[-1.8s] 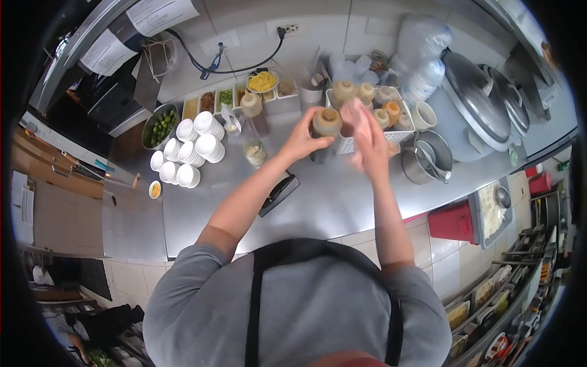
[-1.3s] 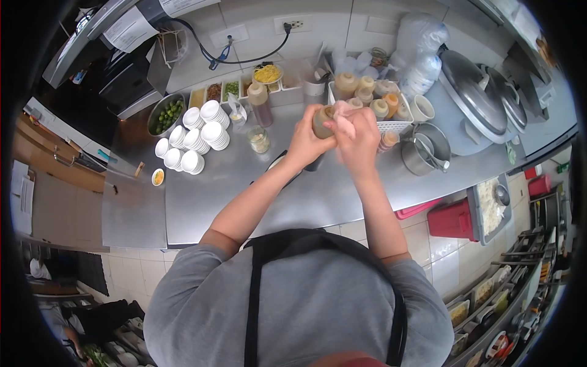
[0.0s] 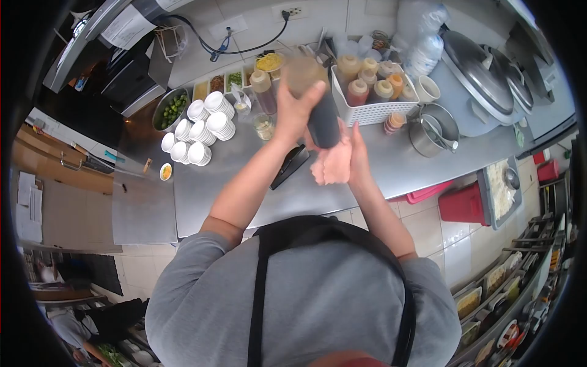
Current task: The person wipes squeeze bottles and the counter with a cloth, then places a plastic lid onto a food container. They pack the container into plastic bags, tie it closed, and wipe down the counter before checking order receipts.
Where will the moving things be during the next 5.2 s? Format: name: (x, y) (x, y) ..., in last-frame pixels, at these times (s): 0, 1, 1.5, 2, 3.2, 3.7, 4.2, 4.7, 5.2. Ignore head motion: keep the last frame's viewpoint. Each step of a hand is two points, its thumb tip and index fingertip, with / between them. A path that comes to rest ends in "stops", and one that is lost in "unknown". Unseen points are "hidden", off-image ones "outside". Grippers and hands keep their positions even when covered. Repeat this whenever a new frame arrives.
squeeze bottle of dark sauce: (314, 101) (331, 114) (322, 104) (314, 96) (308, 65) (337, 106) (279, 113) (252, 117) (276, 86)
pink cleaning cloth: (333, 162) (337, 167) (315, 63) (338, 160) (327, 92) (338, 153) (316, 104) (321, 95) (314, 121)
left hand: (324, 83)/(309, 64) (339, 106)/(344, 77) (303, 66)/(316, 60) (302, 69)/(310, 61) (296, 51)/(311, 53) (329, 93)/(331, 84) (271, 112)/(277, 95) (247, 115)/(248, 103) (286, 79)/(273, 70)
right hand: (355, 120)/(328, 120) (323, 126)/(319, 128) (313, 96)/(312, 69) (335, 146)/(331, 127) (316, 120)/(309, 99) (355, 117)/(332, 117) (319, 92)/(315, 98) (314, 85)/(322, 75) (312, 132)/(303, 121)

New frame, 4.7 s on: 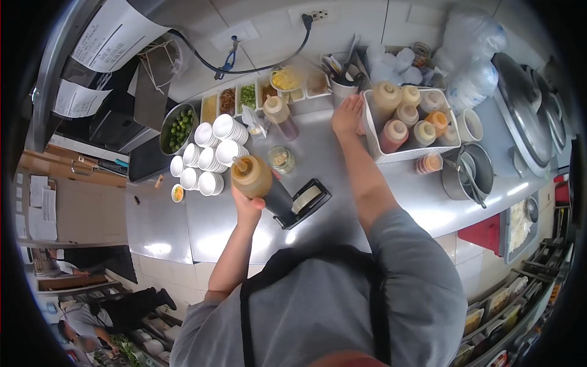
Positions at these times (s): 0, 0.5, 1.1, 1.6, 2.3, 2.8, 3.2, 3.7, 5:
squeeze bottle of dark sauce: (263, 186) (294, 142) (351, 101) (349, 94) stops
pink cleaning cloth: (349, 119) (339, 166) (419, 246) (390, 207) (360, 163) (456, 248) (380, 205) (365, 172) (490, 208)
squeeze bottle of reddish-brown sauce: (281, 117) (281, 117) (281, 117) (281, 119) (292, 114) (324, 103) stops
black tape dispenser: (304, 203) (304, 203) (304, 203) (304, 203) (304, 203) (304, 203) (304, 203) (308, 209) (357, 139)
left hand: (255, 199)/(258, 162) (306, 135)/(290, 116) (365, 95)/(344, 84) (295, 112)/(274, 88) (303, 111)/(281, 91) (308, 114)/(289, 93) (266, 226)/(262, 196) (284, 224)/(284, 201) (360, 165)/(340, 141)
right hand: (341, 106)/(351, 94) (335, 179)/(326, 165) (427, 248)/(422, 242) (371, 219)/(379, 198) (344, 174)/(346, 156) (456, 240)/(461, 234) (356, 214)/(366, 193) (358, 175)/(359, 159) (488, 202)/(498, 197)

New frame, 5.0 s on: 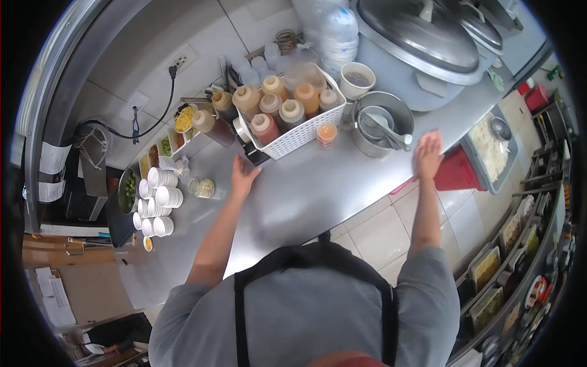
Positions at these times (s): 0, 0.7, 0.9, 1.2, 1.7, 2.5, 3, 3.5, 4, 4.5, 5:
pink cleaning cloth: (428, 147) (416, 148) (395, 170) (324, 203) (310, 202) (201, 189) (192, 282) (168, 303) (144, 285) stops
small glass jar: (203, 187) (203, 187) (199, 188) (204, 166) (211, 145) stops
left hand: (259, 166)/(237, 153) (203, 192)/(183, 193) (204, 187)/(182, 182) (210, 165)/(191, 160) (200, 180)/(192, 173) (216, 302)/(218, 298) (202, 316)/(205, 311) (185, 347)/(187, 343) (145, 320)/(147, 318) (124, 266)/(120, 264) (123, 250)/(122, 248)
right hand: (423, 142)/(432, 132) (404, 143)/(414, 129) (385, 167)/(397, 154) (328, 207)/(326, 200) (295, 206)/(302, 185) (187, 207)/(182, 185) (198, 299)/(179, 285) (159, 304)/(156, 298) (144, 294)/(135, 280) stops

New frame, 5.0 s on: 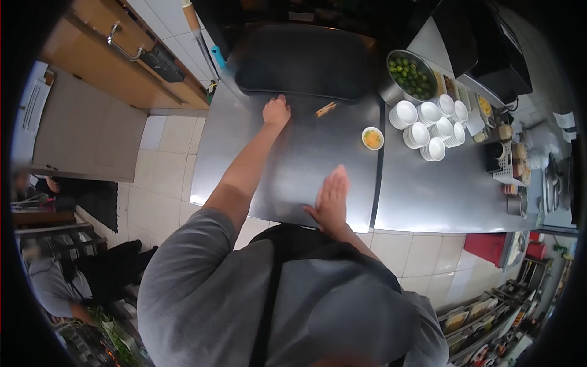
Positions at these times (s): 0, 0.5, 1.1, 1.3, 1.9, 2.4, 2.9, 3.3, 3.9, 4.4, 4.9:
pink cleaning cloth: (335, 190) (347, 183) (330, 137) (285, 113) (258, 166) (367, 220) (446, 257) (446, 223) (507, 224) (519, 228) (498, 231)
dark brown clothespin: hidden hidden (270, 132) (208, 173) (217, 163) (356, 218) (429, 238) (464, 205) (487, 212) (493, 219) (489, 220)
light wooden clothespin: (326, 109) (326, 109) (277, 128) (212, 167) (222, 164) (362, 214) (431, 237) (464, 204) (486, 212) (492, 220) (487, 222)
left hand: (284, 105)/(284, 101) (317, 107)/(317, 98) (270, 130)/(271, 126) (214, 172)/(211, 165) (220, 170)/(223, 166) (365, 235)/(369, 226) (436, 252)/(436, 246) (472, 216)/(471, 212) (493, 218)/(491, 218) (498, 223)/(496, 222) (496, 225)/(493, 223)
right hand: (306, 207)/(329, 177) (322, 184)/(347, 162) (300, 143)/(324, 123) (259, 127)/(276, 99) (241, 187)/(248, 156) (362, 233)/(367, 221) (456, 253)/(451, 250) (440, 217)/(446, 208) (509, 223)/(513, 222) (522, 225)/(524, 227) (503, 228)/(505, 228)

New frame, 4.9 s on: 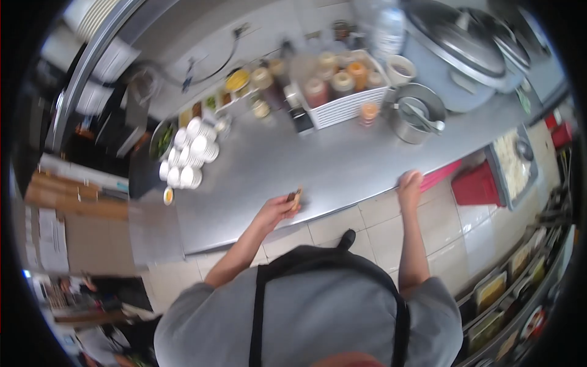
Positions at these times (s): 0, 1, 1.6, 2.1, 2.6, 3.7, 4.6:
pink cleaning cloth: (411, 180) (182, 232) (292, 164) (294, 173) stops
dark brown clothespin: (292, 196) hidden (213, 254) (288, 268) (290, 263) (278, 267) (293, 261)
light wooden clothespin: (297, 199) (177, 255) (218, 251) (307, 268) (341, 243) (371, 203) hidden
left hand: (293, 199)/(297, 197) (174, 258)/(178, 253) (214, 257)/(220, 251) (290, 271)/(291, 263) (296, 267)/(296, 259) (283, 270)/(284, 262) (286, 268)/(289, 258)
right hand: (405, 174)/(414, 169) (181, 241)/(176, 233) (277, 175)/(280, 160) (308, 269)/(305, 262) (352, 243)/(353, 240) (379, 202)/(380, 190) (374, 209)/(371, 207)

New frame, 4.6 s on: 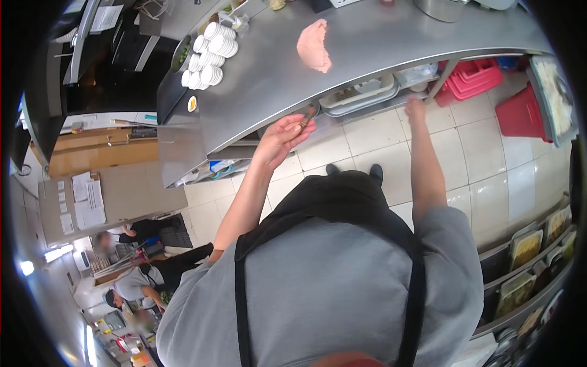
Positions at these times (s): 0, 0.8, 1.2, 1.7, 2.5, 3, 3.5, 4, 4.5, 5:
pink cleaning cloth: (314, 47) (314, 47) (314, 47) (314, 47) (314, 47) (314, 48) (222, 119) (211, 85) (208, 49) (207, 98)
dark brown clothespin: (307, 117) (341, 129) hidden hidden hidden hidden hidden hidden hidden hidden
left hand: (298, 123)/(304, 115) (309, 154)/(307, 143) (277, 191)/(275, 186) (289, 187)/(286, 180) (283, 187)/(283, 182) (257, 159)/(260, 155) (203, 117)/(207, 113) (181, 87)/(180, 88) (216, 102)/(215, 98) (188, 83)/(192, 72)
right hand: (411, 94)/(407, 93) (348, 133)/(349, 129) (413, 80)/(424, 66) (429, 78)/(428, 78) (441, 76)/(442, 71) (304, 33)/(308, 23) (209, 111)/(209, 109) (205, 75)/(203, 72) (193, 41)/(183, 40) (187, 79)/(177, 78)

